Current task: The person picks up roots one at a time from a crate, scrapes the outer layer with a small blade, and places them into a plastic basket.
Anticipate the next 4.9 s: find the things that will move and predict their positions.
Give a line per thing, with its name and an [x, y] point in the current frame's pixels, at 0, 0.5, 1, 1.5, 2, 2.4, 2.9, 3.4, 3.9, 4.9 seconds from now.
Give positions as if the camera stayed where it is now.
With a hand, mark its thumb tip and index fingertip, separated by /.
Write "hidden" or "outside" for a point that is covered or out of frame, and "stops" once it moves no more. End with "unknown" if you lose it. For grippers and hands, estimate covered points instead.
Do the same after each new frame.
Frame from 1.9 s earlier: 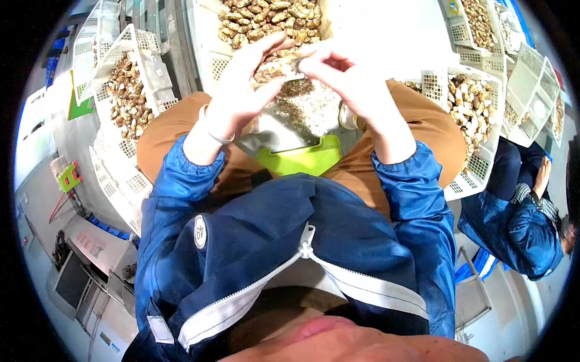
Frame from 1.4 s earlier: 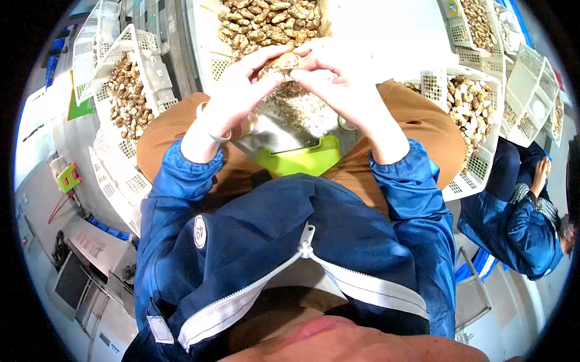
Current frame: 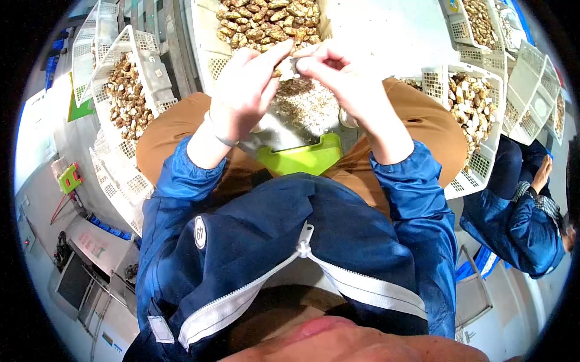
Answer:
small metal blade: [295, 65] [298, 63] [285, 123] [281, 159] [285, 136] [288, 53] [299, 66] [285, 88] [288, 147] [286, 151]
brown knobbly root: [279, 69] [272, 71] [257, 128] hidden hidden hidden hidden hidden hidden hidden
brown knobbly root: hidden hidden hidden hidden hidden hidden outside [248, 83] [261, 157] [270, 164]
left hand: [273, 78]/[289, 44] [274, 82]/[271, 40] [257, 135]/[256, 99] [106, 187]/[102, 181] [127, 115]/[120, 107] outside outside [241, 101]/[247, 71] [272, 165]/[272, 137] [268, 169]/[275, 152]
right hand: [303, 67]/[307, 68] [310, 60]/[309, 62] [297, 120]/[298, 120] [284, 160]/[293, 150] [288, 142]/[301, 140] [291, 52]/[301, 59] [303, 66]/[312, 70] [293, 94]/[299, 91] [294, 154]/[298, 150] [293, 152]/[297, 151]

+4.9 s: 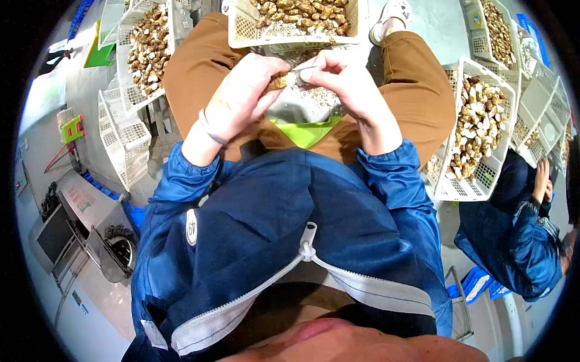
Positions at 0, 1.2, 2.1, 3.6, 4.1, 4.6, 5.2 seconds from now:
small metal blade: [298, 75] [301, 75] [312, 53] [319, 63] [310, 64] [320, 62] [319, 61]
left hand: [275, 91]/[288, 67] [281, 77]/[287, 75] [241, 0]/outside [304, 78]/[309, 57] [302, 73]/[305, 42] [299, 72]/[309, 42] [309, 67]/[306, 42]
right hand: [305, 76]/[309, 79] [309, 78]/[315, 81] [316, 53]/[321, 60] [325, 68]/[329, 69] [315, 67]/[319, 67] [325, 63]/[327, 64] [326, 65]/[327, 65]

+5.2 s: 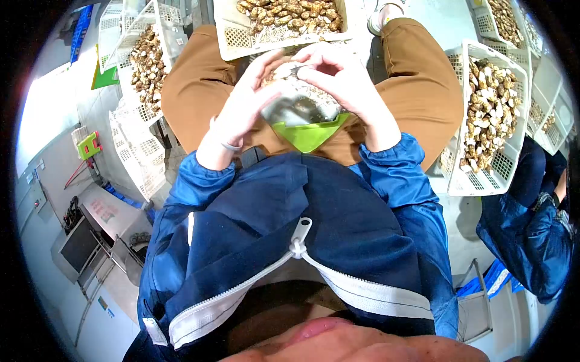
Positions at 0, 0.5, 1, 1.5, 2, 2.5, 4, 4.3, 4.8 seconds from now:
small metal blade: [295, 71] [295, 71] [296, 70] [300, 79] [312, 59] [308, 54] [298, 66] [301, 68] [294, 71]
brown knobbly root: [279, 73] [275, 80] [274, 80] [151, 77] hidden hidden hidden hidden hidden
brown knobbly root: hidden hidden hidden hidden hidden [271, 33] [281, 74] [281, 74] [278, 79]
left hand: [284, 80]/[283, 50] [285, 86]/[287, 65] [280, 88]/[282, 68] [160, 83]/[150, 68] [290, 12]/[294, 1] [271, 43]/[279, 23] [273, 65]/[285, 68] [274, 63]/[287, 67] [272, 64]/[284, 78]
right hand: [303, 74]/[305, 73] [303, 75]/[306, 75] [302, 73]/[303, 73] [308, 80]/[316, 83] [316, 59]/[325, 64] [313, 57]/[315, 57] [304, 67]/[302, 67] [307, 64]/[304, 66] [300, 70]/[299, 71]

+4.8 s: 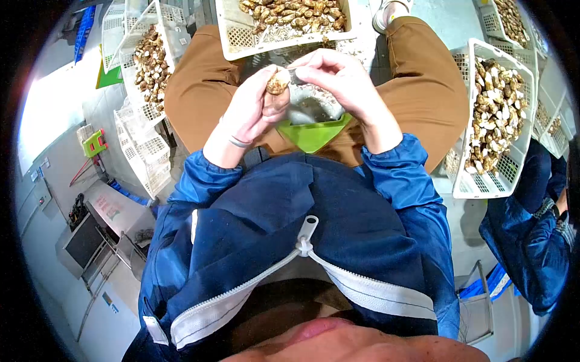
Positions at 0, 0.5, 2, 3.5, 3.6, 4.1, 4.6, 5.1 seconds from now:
small metal blade: [295, 73] [308, 61] [308, 65] [299, 67] [295, 69] [308, 63] [306, 62] [296, 69]
left hand: [273, 67]/[285, 80] [167, 39]/[190, 23] [293, 79]/[304, 54] [288, 76]/[291, 50] [287, 77]/[289, 52] [286, 77]/[287, 47] [286, 71]/[284, 43] [284, 75]/[283, 43]
right hand: [301, 73]/[299, 74] [312, 61]/[317, 64] [314, 71]/[312, 65] [305, 70]/[307, 68] [302, 71]/[305, 69] [314, 63]/[314, 63] [312, 63]/[310, 64] [305, 71]/[304, 65]

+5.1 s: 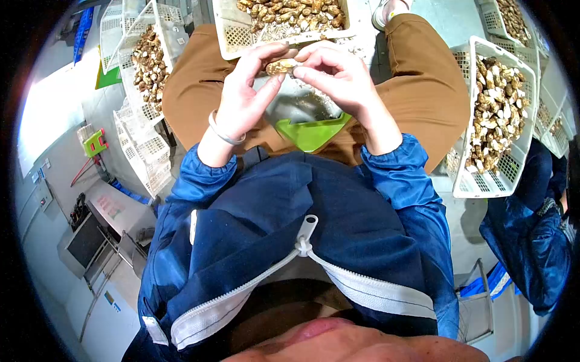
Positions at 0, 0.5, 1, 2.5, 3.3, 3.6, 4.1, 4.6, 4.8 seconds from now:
small metal blade: [293, 70] [303, 66] [306, 60] [305, 66] [296, 65] [302, 62] [292, 70] [298, 66] [302, 65]
brown knobbly root: [282, 66] [223, 70] hidden hidden hidden hidden hidden hidden hidden
left hand: [280, 75]/[279, 43] [222, 77]/[209, 45] [285, 9]/outside [289, 83]/[296, 59] [281, 69]/[291, 52] [277, 67]/[293, 56] [273, 64]/[289, 62] [288, 73]/[293, 63] [285, 75]/[288, 61]
right hand: [302, 71]/[301, 65] [308, 67]/[309, 69] [311, 62]/[318, 64] [312, 68]/[314, 70] [303, 66]/[304, 66] [309, 63]/[312, 64] [299, 72]/[300, 70] [305, 67]/[307, 66] [307, 67]/[307, 63]

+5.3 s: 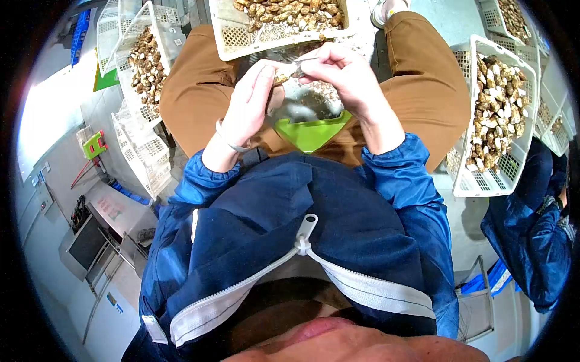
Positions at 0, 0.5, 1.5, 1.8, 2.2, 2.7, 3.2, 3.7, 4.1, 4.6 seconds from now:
small metal blade: [298, 68] [289, 73] [306, 56] [309, 55] [309, 45] [300, 67] [299, 64] [306, 61] [302, 62] [297, 65]
brown knobbly root: hidden hidden hidden hidden [285, 30] [282, 63] stops
left hand: [269, 67]/[286, 67] [275, 73]/[279, 70] [294, 10]/[286, 6] [299, 13]/[291, 5] [277, 25]/[287, 24] [289, 72]/[293, 48] [289, 73]/[293, 49] [284, 79]/[286, 50] [282, 72]/[284, 46] [282, 72]/[283, 44]
right hand: [305, 69]/[307, 69] [295, 73]/[296, 70] [310, 59]/[316, 60] [313, 57]/[317, 59] [315, 50]/[318, 51] [308, 69]/[310, 67] [306, 67]/[307, 66] [312, 61]/[313, 64] [308, 65]/[311, 64] [303, 65]/[303, 63]

